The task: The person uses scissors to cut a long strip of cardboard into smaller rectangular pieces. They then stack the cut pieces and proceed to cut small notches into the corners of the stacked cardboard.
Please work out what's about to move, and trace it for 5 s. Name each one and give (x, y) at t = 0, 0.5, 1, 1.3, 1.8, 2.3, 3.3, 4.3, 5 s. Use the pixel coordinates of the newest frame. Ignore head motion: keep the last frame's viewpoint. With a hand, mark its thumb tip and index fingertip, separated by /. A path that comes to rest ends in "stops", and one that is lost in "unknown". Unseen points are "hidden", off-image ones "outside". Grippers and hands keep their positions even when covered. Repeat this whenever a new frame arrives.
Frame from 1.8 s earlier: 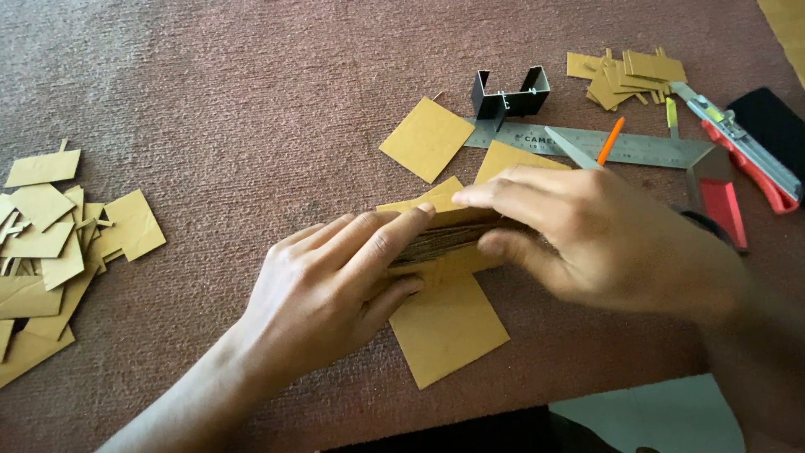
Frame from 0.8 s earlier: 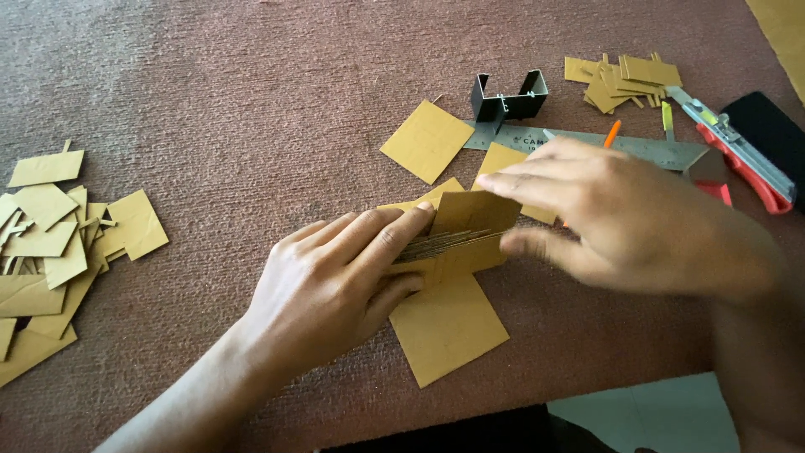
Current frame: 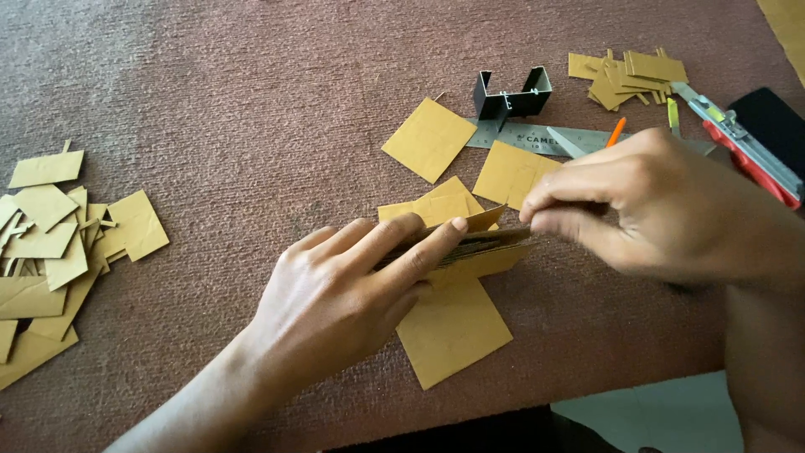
stack of cardboard rectangles: (455, 249) (456, 254) (398, 274) (415, 236) (391, 268) (270, 194) (290, 213) (301, 211) (274, 193)
squarish cardboard piece: (453, 330) (453, 330) (453, 330) (453, 330) (453, 330) (453, 330) (439, 337) (502, 196) hidden
cardboard rectangle: (430, 208) (430, 208) (430, 208) (430, 208) (430, 208) (430, 208) (455, 279) (504, 194) (384, 140)
cardboard rectangle: (518, 176) (518, 176) (518, 176) (518, 176) (518, 176) (518, 176) (518, 176) (496, 208) hidden
squarish cardboard piece: (429, 140) (429, 140) (429, 140) (429, 140) (429, 140) (429, 140) (429, 140) (429, 140) (384, 148)
left hand: (416, 282)/(459, 226) (421, 276)/(458, 237) (412, 315)/(356, 162) (418, 297)/(365, 144) (413, 333)/(389, 172) (316, 223)/(274, 80) (316, 206)/(283, 124) (335, 216)/(307, 128) (315, 189)/(251, 109)
right hand: (535, 224)/(524, 222) (519, 231)/(498, 223) (428, 290)/(396, 224) (445, 245)/(436, 202) (435, 255)/(414, 244) (466, 275)/(411, 181) (490, 392)/(408, 295) (515, 247)/(494, 150) (403, 185)/(354, 82)

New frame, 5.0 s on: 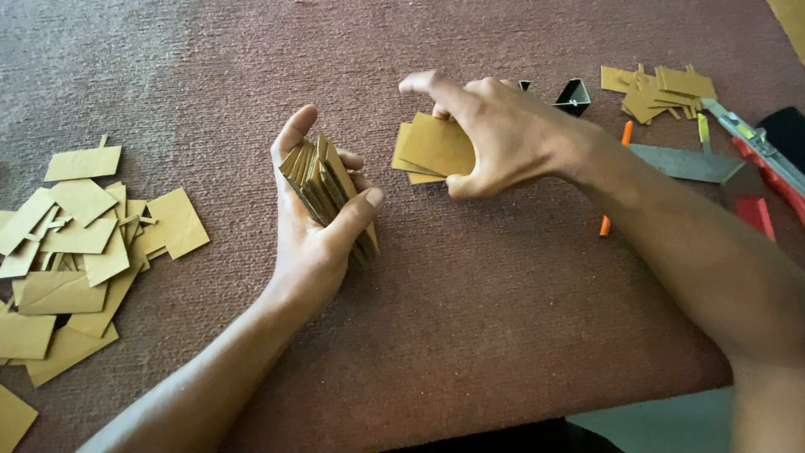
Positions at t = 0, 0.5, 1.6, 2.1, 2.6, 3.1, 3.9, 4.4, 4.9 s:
stack of cardboard rectangles: (330, 195) (264, 171) (256, 180) stops
black-handled scissors: (673, 216) (673, 216) (673, 216) (646, 220) (654, 226) (626, 197) (460, 216) (454, 218) (456, 224)
pencil-marked cardboard rectangle: hidden hidden (254, 172) (258, 130) (390, 173) (372, 143) (386, 154) (387, 157) (390, 161)
left hand: (376, 193)/(312, 112) (329, 178)/(218, 66) (222, 148)/(171, 91) (281, 176)/(236, 109) (381, 206)/(384, 207) (377, 186)/(391, 193) (388, 197)/(393, 217) (388, 200)/(397, 223) (391, 204)/(397, 227)
right hand: (447, 190)/(403, 88) (372, 236)/(369, 152) (662, 225)/(687, 196) (637, 265)/(653, 218) (676, 265)/(675, 208) (636, 186)/(677, 133) (495, 279)/(482, 231) (500, 277)/(481, 236) (502, 290)/(486, 241)

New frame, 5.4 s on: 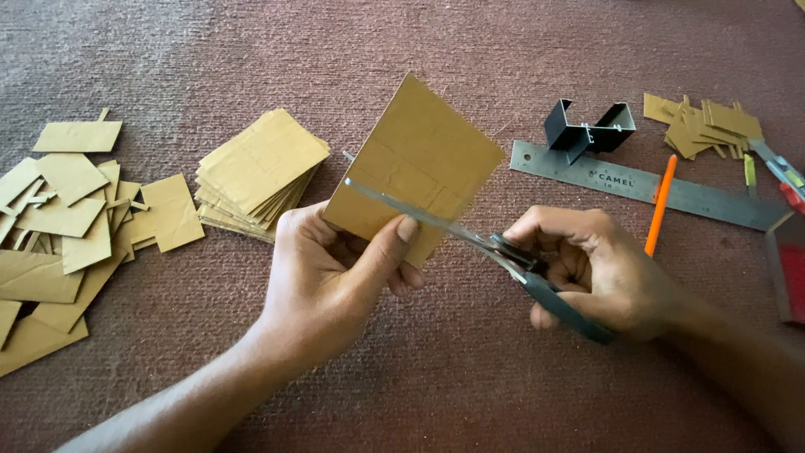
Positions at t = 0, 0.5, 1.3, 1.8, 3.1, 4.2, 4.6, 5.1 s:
pencil-marked cardboard rectangle: (414, 169) (411, 170) (433, 190) (445, 205) (456, 223) (320, 113) (282, 133) (313, 124)
left hand: (413, 221)/(418, 248) (409, 223)/(413, 244) (407, 224)/(402, 271) (422, 240)/(401, 292) (434, 256)/(405, 315) (348, 161)/(314, 129) (331, 164)/(337, 149) (317, 159)/(324, 212)
right hand: (520, 299)/(503, 270) (514, 296)/(505, 270) (520, 335)/(511, 279) (521, 343)/(511, 283) (510, 320)/(509, 293) (530, 326)/(525, 280) (523, 335)/(524, 283) (530, 335)/(524, 288)

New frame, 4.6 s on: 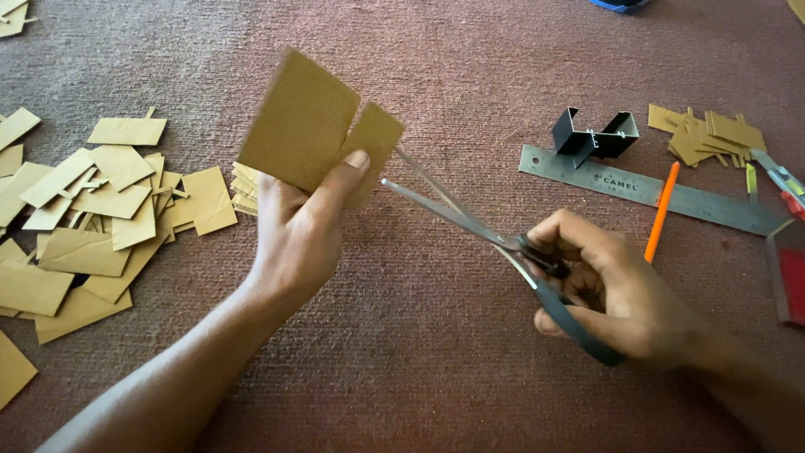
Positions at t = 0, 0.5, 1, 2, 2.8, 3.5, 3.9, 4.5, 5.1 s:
black-handled scissors: (513, 252) (519, 255) (523, 254) (514, 266) (514, 263) (502, 256) (502, 256) (509, 267) (507, 264)
pencil-marked cardboard rectangle: (317, 128) (346, 120) (371, 152) (435, 227) (435, 224) (426, 219) (426, 219) (435, 225) (428, 222)
left hand: (359, 156)/(363, 144) (349, 150)/(352, 198) (380, 171)/(376, 183) (450, 229)/(454, 231) (450, 226)/(457, 226) (440, 217)/(444, 231) (439, 220)/(432, 248) (449, 228)/(451, 235) (445, 226)/(443, 238)
right hand: (527, 320)/(530, 272) (534, 318)/(530, 277) (535, 314)/(530, 273) (531, 328)/(517, 288) (534, 326)/(515, 284) (522, 304)/(513, 286) (521, 301)/(511, 284) (526, 325)/(513, 290) (519, 314)/(517, 287)

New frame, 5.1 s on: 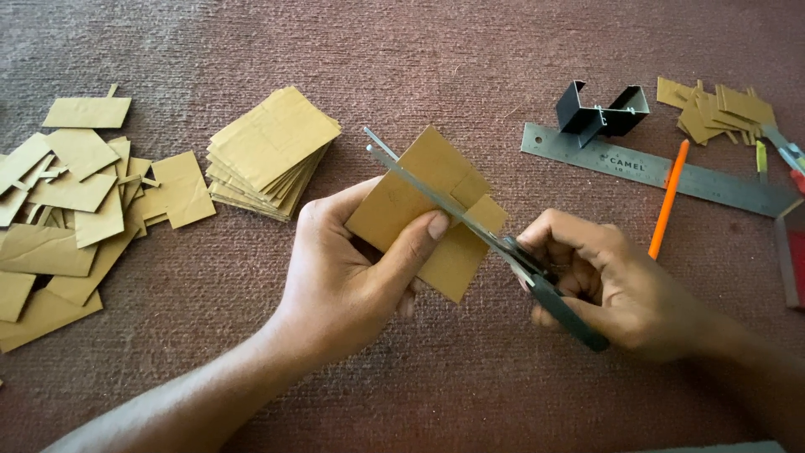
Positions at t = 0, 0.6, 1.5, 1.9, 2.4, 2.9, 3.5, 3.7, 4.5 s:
black-handled scissors: (509, 254) (529, 247) (525, 258) (524, 258) (521, 255) (513, 250) (513, 253) (512, 254) (532, 218)
pencil-marked cardboard rectangle: (426, 213) (400, 157) (422, 186) (421, 188) (417, 185) (410, 179) (414, 181) (415, 181) (366, 120)
left hand: (445, 217)/(443, 230) (402, 181)/(354, 144) (436, 211)/(404, 129) (436, 209)/(395, 127) (433, 206)/(391, 126) (427, 202)/(388, 120) (431, 207)/(394, 121) (435, 206)/(396, 122) (339, 107)/(343, 175)
right hand: (523, 308)/(520, 278) (553, 319)/(532, 269) (549, 314)/(534, 284) (552, 313)/(531, 285) (548, 297)/(532, 286) (538, 288)/(528, 285) (542, 293)/(526, 287) (532, 305)/(525, 284) (549, 273)/(542, 241)

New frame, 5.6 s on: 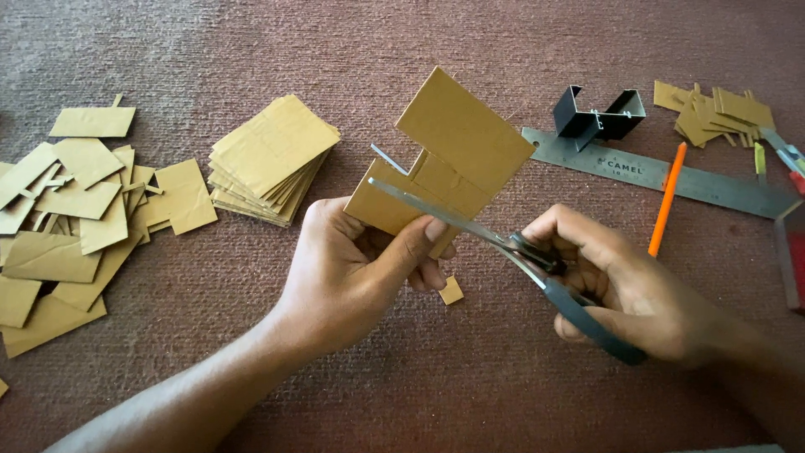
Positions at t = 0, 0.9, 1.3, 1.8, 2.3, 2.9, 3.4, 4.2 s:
pencil-marked cardboard rectangle: (440, 164) (435, 161) (433, 160) (451, 182) (469, 195) (467, 197) (471, 207) (471, 214)
left hand: (443, 219)/(438, 260) (432, 214)/(421, 259) (408, 197)/(406, 241) (429, 218)/(427, 265) (442, 231)/(444, 272) (442, 230)/(445, 269) (451, 240)/(444, 284) (452, 243)/(439, 286)
right hand: (542, 314)/(522, 276) (543, 299)/(524, 276) (542, 299)/(527, 276) (538, 303)/(516, 278) (547, 320)/(513, 281) (532, 310)/(512, 282) (531, 308)/(512, 279) (544, 338)/(507, 277)

